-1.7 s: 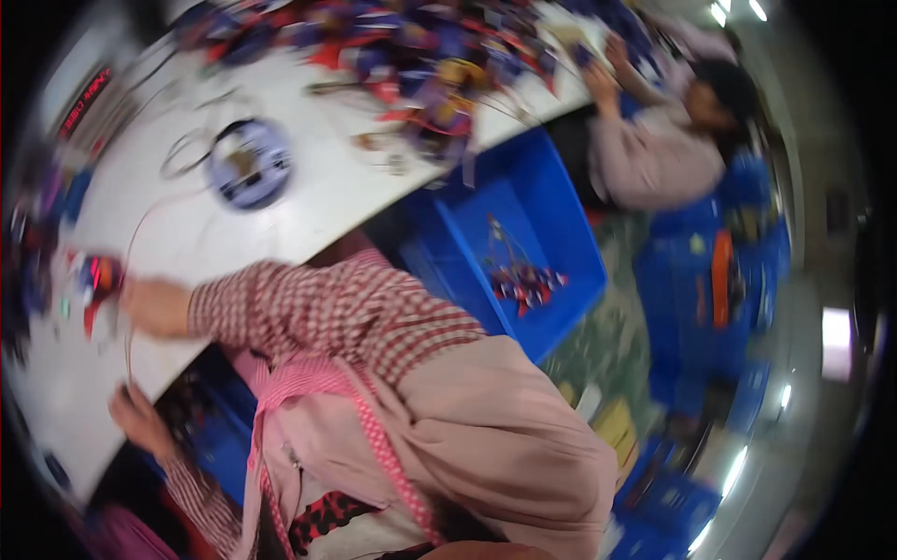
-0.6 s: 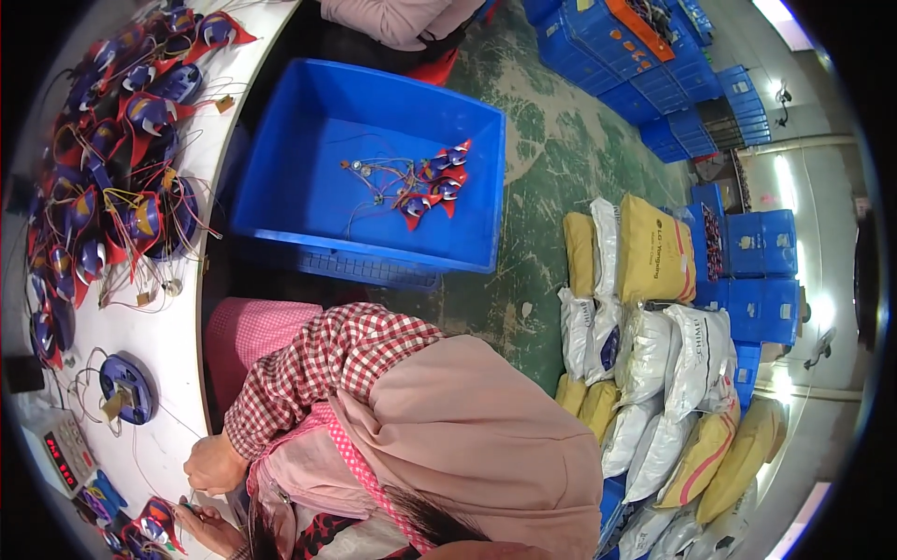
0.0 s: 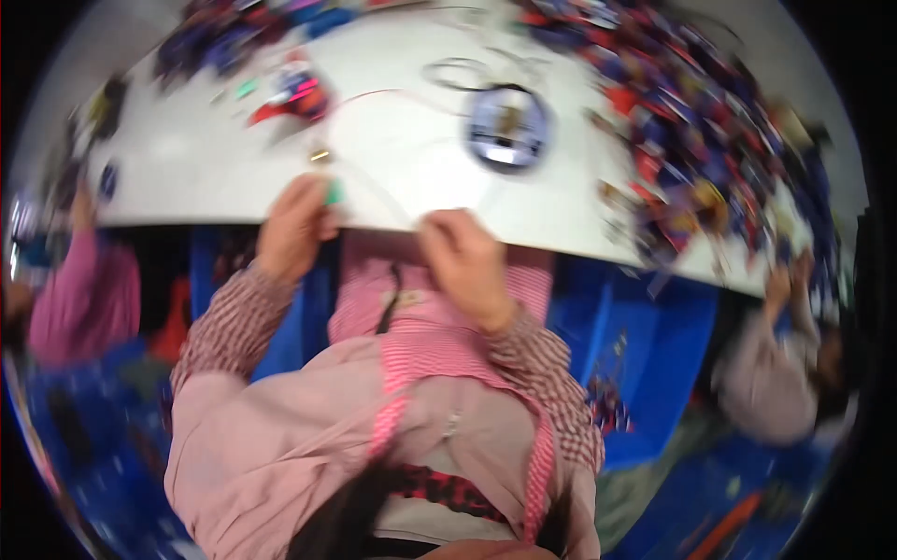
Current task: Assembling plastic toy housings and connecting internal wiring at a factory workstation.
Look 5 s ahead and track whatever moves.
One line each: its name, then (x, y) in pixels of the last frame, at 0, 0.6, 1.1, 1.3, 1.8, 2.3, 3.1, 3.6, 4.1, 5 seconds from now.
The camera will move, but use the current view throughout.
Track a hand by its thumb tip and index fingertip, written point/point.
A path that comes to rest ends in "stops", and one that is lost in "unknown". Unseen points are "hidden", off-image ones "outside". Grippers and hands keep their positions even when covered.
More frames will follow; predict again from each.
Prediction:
wire harness with small circuit boards and speaker: (329, 189) (341, 208) (294, 221) (291, 219) (323, 233) (323, 254) (343, 241) (304, 226) (316, 234) (315, 234)
left hand: (321, 183)/(328, 187) (324, 201)/(339, 211) (271, 224)/(284, 225) (281, 234)/(288, 226) (328, 259)/(335, 243) (318, 261)/(328, 250) (283, 231)/(261, 221) (293, 233)/(293, 225) (311, 238)/(311, 235) (310, 238)/(310, 238)
right hand: (425, 229)/(430, 220) (376, 216)/(377, 199) (318, 157)/(326, 143) (321, 150)/(329, 144) (319, 148)/(332, 141) (351, 248)/(349, 232) (363, 269)/(355, 253) (345, 257)/(343, 246) (326, 245)/(323, 237) (329, 243)/(326, 237)

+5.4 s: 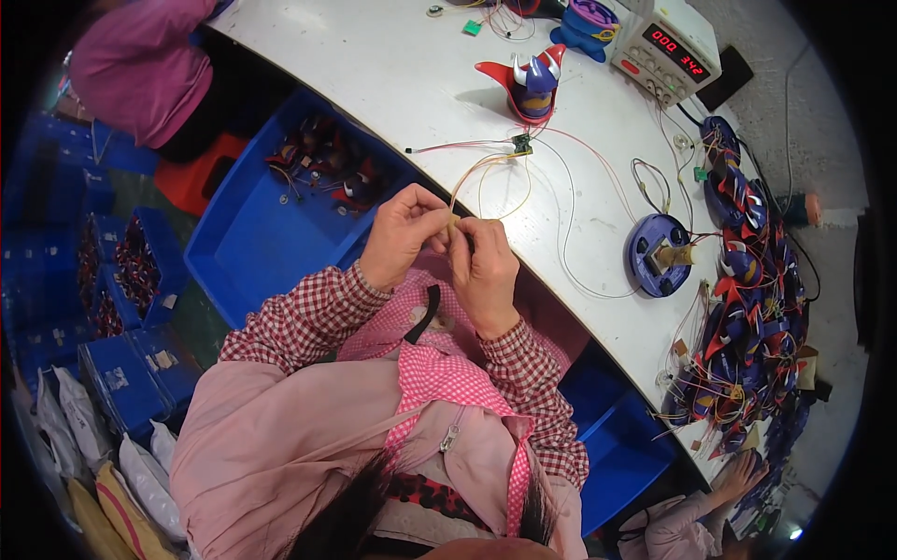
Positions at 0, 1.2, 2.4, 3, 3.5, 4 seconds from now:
purple horned toy head with red collar: (531, 87) (531, 87) (554, 91) (617, 210) (291, 190) (312, 195)
round purple toy base: (659, 255) (664, 245) (589, 243) hidden hidden hidden
wire harness with small circuit boards and speaker: (454, 213) (474, 148) (527, 171) (584, 292) hidden hidden
tape-wrapped power test plug with white knob: (673, 256) (663, 266) (701, 263) stops
left hand: (445, 212)/(443, 211) (631, 289)/(667, 215) (571, 114)/(561, 108) (599, 255)/(600, 195) (298, 194)/(286, 182) (318, 211)/(290, 208)
right hand: (458, 235)/(464, 224) (659, 251)/(669, 250) (574, 183)/(582, 177) (651, 216)/(663, 200) (441, 184)/(444, 153) (523, 197)/(533, 178)

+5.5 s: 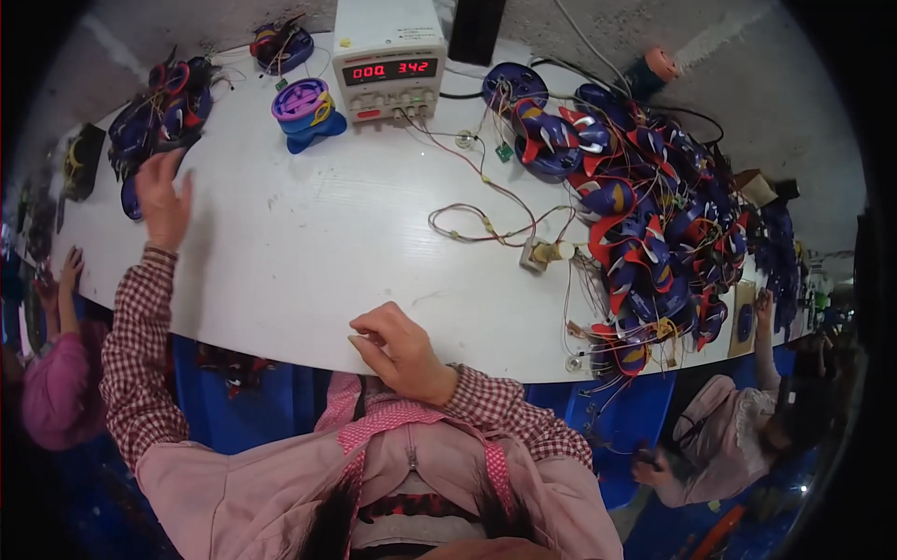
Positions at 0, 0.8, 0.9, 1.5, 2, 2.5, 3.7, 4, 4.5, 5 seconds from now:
round purple toy base: (513, 90) (522, 85) (517, 78) (548, 71) (634, 25) (793, 111) hidden hidden (120, 239) (204, 198)
purple horned toy head with red collar: hidden hidden hidden hidden hidden hidden hidden (550, 150) (297, 276) (288, 269)
wire harness with small circuit boards and speaker: hidden hidden hidden hidden hidden hidden (707, 119) (610, 65) (319, 218) (269, 252)
left hand: (183, 171)/(176, 149) (512, 82)/(486, 69) (516, 77)/(487, 65) (542, 65)/(518, 51) outside (803, 80)/(792, 52) unknown
right hand: (355, 339)/(355, 326) (604, 107)/(608, 95) (602, 105)/(605, 91) (591, 106)/(591, 101) (644, 139)/(637, 127) (691, 130)/(700, 122) (724, 79)/(706, 96) (673, 18)/(622, 41) (279, 215)/(295, 227) (414, 361)/(401, 328)

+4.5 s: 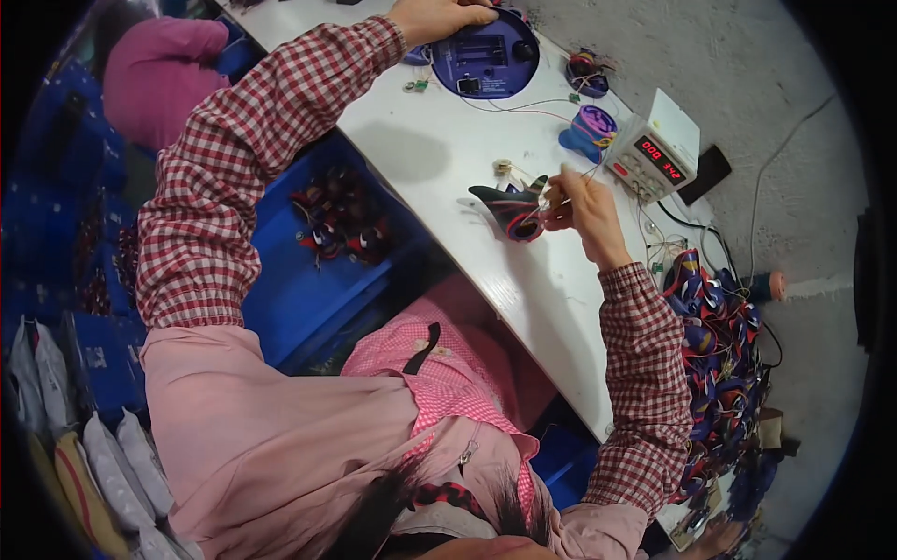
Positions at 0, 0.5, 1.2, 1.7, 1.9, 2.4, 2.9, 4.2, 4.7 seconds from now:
tape-wrapped power test plug with white knob: (654, 333) (654, 333) (665, 334) (602, 292) (596, 289) (592, 290) (588, 281) stops
round purple toy base: (485, 55) (571, 115) (586, 280) (581, 284) (582, 286) (578, 290) (577, 279) stops
purple horned toy head with red collar: (513, 210) (507, 201) (507, 201) (507, 201) (507, 201) (507, 201) (511, 201) (457, 160) (458, 157)
wire harness with small circuit boards and speaker: (547, 196) (488, 181) (488, 181) (488, 181) (488, 181) (488, 181) (488, 181) (488, 181) (485, 213)
left hand: (491, 16)/(490, 18) (575, 64)/(576, 58) (585, 258)/(578, 246) (569, 261)/(570, 249) (570, 262)/(572, 251) (579, 271)/(577, 252) (502, 231)/(530, 197) (467, 182)/(456, 153) (472, 179)/(450, 156)
right hand: (568, 167)/(548, 184) (544, 331)/(560, 301) (664, 322)/(662, 323) (598, 293)/(609, 287) (590, 291)/(604, 284) (589, 285)/(597, 285) (554, 315)/(573, 297) (505, 216)/(515, 207) (499, 168)/(513, 170)

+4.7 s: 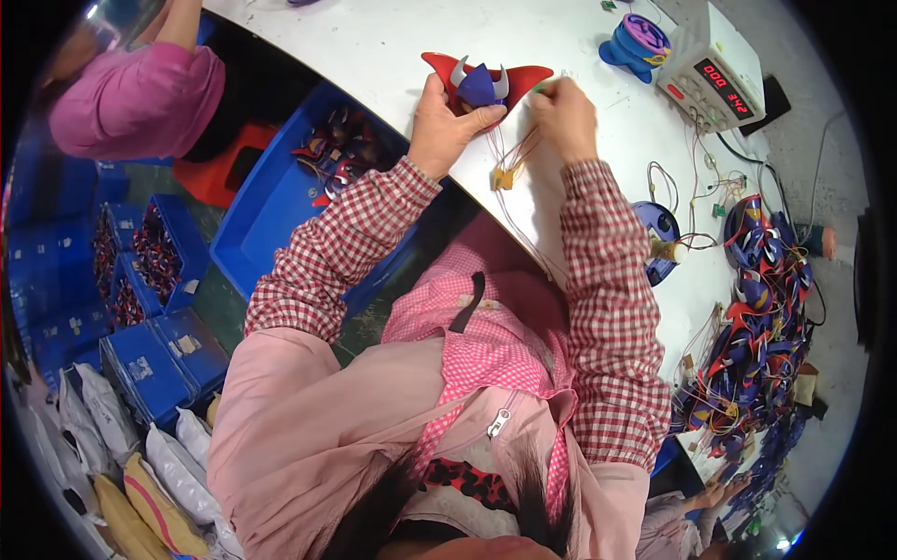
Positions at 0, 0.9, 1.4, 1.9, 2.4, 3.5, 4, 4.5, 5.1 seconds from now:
purple horned toy head with red collar: (481, 87) (500, 94) stops
wire harness with small circuit boards and speaker: (521, 147) (527, 202) (536, 221) (550, 245) (546, 255) (552, 246) (565, 250) (556, 244) (564, 244)
left hand: (502, 112)/(469, 84) (509, 205)/(518, 198) (522, 228)/(530, 222) (540, 244)/(545, 249) (542, 263)/(542, 264) (542, 248)/(547, 253) (545, 246)/(545, 251) stops
right hand: (532, 91)/(548, 91) (580, 208)/(593, 197) (552, 226)/(545, 216) (567, 247)/(564, 237) (529, 165)/(550, 141) (594, 233)/(610, 213) (576, 258)/(580, 243) (557, 264)/(564, 256) (563, 264)/(572, 259)

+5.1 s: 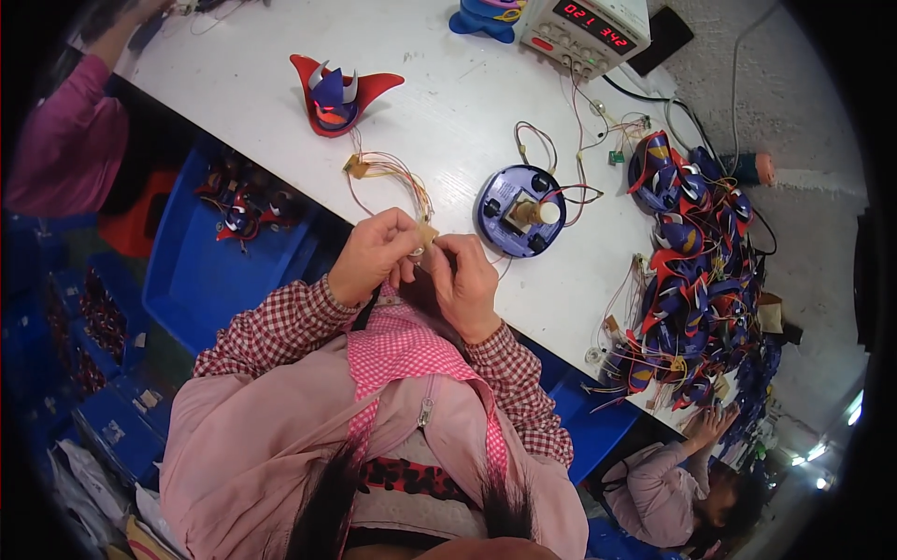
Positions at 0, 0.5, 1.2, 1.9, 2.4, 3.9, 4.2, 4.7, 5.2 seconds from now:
tape-wrapped power test plug with white knob: (534, 213) (534, 213) (534, 213) (534, 213) (534, 213) hidden (555, 225) (593, 253) (593, 253)
round purple toy base: (521, 211) (521, 211) (521, 211) (521, 211) (521, 211) (547, 210) (528, 217) (529, 229) (529, 229)
wire harness with small circuit boards and speaker: (425, 230) (425, 233) (425, 232) (425, 231) (380, 178) (386, 147) (386, 147) (386, 147) (417, 140)
left hand: (419, 234)/(418, 239) (419, 236)/(418, 243) (419, 238)/(420, 243) (418, 238)/(421, 241) (397, 215)/(399, 219) (511, 244)/(553, 185) (506, 253)/(540, 167) (303, 159)/(259, 116) (349, 129)/(327, 74)
right hand: (435, 250)/(441, 243) (435, 253)/(441, 245) (435, 253)/(441, 245) (437, 251)/(440, 246) (421, 254)/(435, 244) (505, 239)/(530, 216) (554, 227)/(575, 218) (615, 250)/(638, 238) (339, 178)/(348, 153)

